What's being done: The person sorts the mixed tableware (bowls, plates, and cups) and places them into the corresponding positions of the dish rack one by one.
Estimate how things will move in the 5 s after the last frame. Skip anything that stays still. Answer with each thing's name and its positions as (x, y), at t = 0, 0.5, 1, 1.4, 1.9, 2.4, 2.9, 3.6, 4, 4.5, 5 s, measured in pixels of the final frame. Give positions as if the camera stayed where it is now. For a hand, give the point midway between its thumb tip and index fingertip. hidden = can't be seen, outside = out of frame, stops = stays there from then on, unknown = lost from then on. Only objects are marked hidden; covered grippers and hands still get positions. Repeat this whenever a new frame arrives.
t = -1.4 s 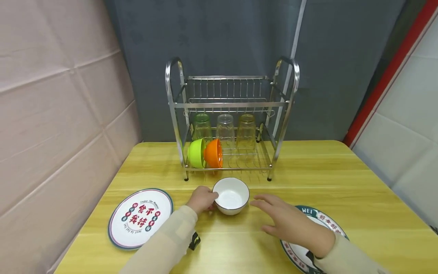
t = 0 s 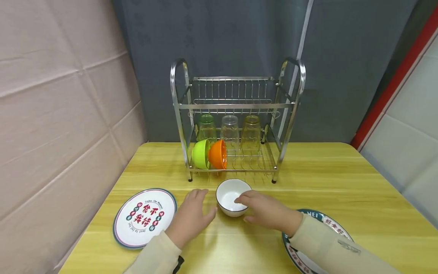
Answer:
white ribbed bowl: (233, 197) (233, 197) (234, 197) (234, 196) (233, 197) (233, 196) (232, 189) (238, 170) (236, 160) (238, 152) (238, 150)
left hand: (211, 201) (207, 208) (206, 212) (207, 213) (205, 214) (205, 214) (204, 214) (203, 214) (201, 214) (199, 215) (196, 217)
right hand: (240, 213) (239, 213) (239, 216) (239, 217) (240, 215) (241, 211) (241, 204) (246, 183) (245, 173) (244, 160) (243, 154)

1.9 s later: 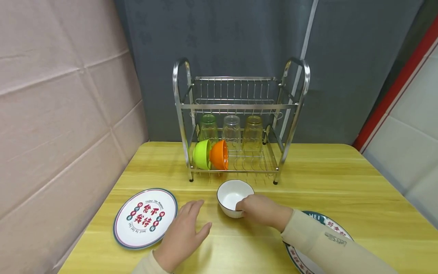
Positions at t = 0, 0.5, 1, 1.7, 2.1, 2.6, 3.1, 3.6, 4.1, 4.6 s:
white ribbed bowl: (235, 198) (235, 197) (234, 190) (240, 170) (238, 161) (240, 153) (239, 150) (239, 151) (238, 154) (238, 154)
left hand: (206, 215) (206, 215) (205, 215) (204, 215) (202, 215) (200, 216) (197, 218) unknown
right hand: (241, 217) (242, 212) (243, 205) (248, 184) (247, 174) (246, 160) (245, 155) (243, 154) (240, 156) (240, 156)

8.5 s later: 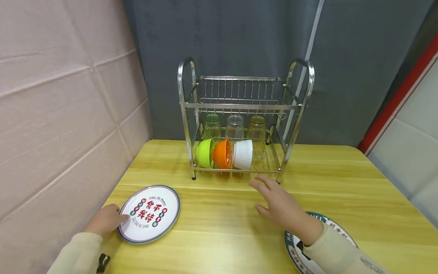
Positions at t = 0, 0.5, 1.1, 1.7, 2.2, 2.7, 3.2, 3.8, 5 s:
white plate with red Chinese characters: (149, 214) (149, 214) (153, 214) (167, 214) (178, 213) (190, 212) (199, 213) (208, 212) (220, 211)
left hand: (120, 219) (119, 223) (122, 224) (138, 218) (150, 215) (163, 213) (173, 213) (183, 212) (195, 210)
right hand: (252, 196) (252, 199) (252, 200) (253, 202) (254, 204) (255, 205) (257, 207) (258, 207) (263, 209)

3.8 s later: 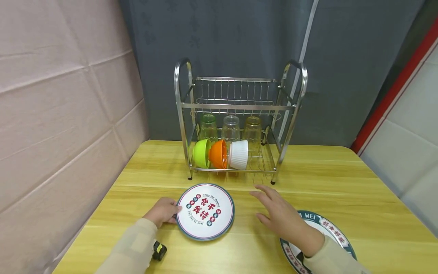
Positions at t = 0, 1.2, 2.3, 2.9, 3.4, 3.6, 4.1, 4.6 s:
white plate with red Chinese characters: (205, 212) (217, 210) (217, 210) (217, 210) (217, 210) (217, 210) (218, 210) (221, 210)
left hand: (179, 212) (192, 210) (181, 214) (181, 219) (182, 220) (183, 219) stops
right hand: (254, 206) (258, 208) (249, 204) (246, 204) (243, 208) (243, 209) (244, 209) (247, 209)

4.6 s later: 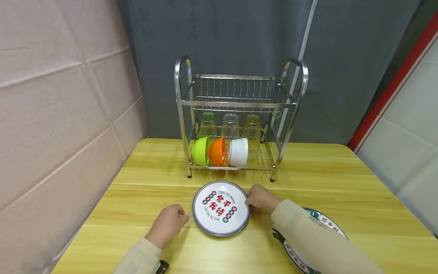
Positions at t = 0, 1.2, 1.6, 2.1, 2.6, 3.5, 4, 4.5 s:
white plate with red Chinese characters: (222, 208) (222, 208) (222, 208) (222, 208) (223, 209) (225, 204) (228, 200) (231, 198)
left hand: (186, 219) (195, 214) (197, 214) (197, 213) (197, 211) (199, 205) (201, 201) (204, 201)
right hand: (247, 206) (249, 200) (251, 202) (252, 203) (253, 202) (256, 197) stops

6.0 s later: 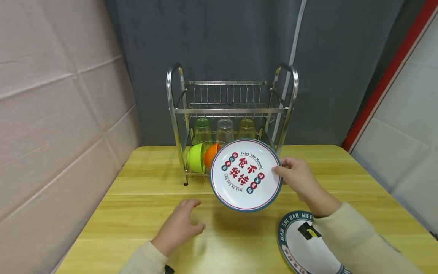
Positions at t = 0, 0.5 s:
left hand: (202, 217) (205, 245)

